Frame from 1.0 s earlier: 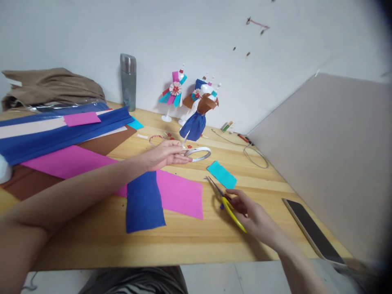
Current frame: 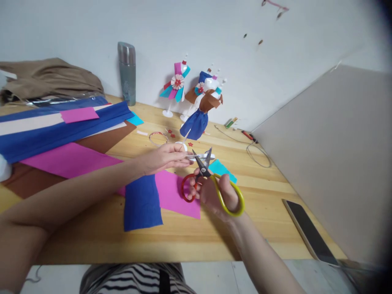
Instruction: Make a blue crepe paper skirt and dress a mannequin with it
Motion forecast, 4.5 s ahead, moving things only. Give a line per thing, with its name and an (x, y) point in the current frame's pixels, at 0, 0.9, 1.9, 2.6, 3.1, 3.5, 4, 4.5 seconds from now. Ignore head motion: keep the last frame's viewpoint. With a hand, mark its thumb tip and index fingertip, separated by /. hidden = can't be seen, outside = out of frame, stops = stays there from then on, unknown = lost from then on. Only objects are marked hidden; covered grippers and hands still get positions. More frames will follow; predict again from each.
scissors with yellow and red handles: (208, 178) (205, 178) (214, 197) stops
white tape roll: (202, 156) (203, 163) (199, 160) (203, 165) (202, 161) stops
short strip of double-sided tape: hidden hidden hidden (181, 139) (186, 136) (190, 135) (191, 135) (182, 141)
left hand: (191, 157)/(186, 158) (197, 164)/(184, 167) (188, 155)/(181, 160) (183, 141)/(176, 148) (185, 138)/(176, 148) (187, 137)/(180, 149) stops
right hand: (224, 173)/(196, 175) (205, 173)/(196, 181) (218, 177)/(212, 162) (211, 165)/(208, 164) (191, 135)/(194, 138) (197, 129)/(200, 134) (204, 126)/(211, 134) (249, 112)/(250, 127)

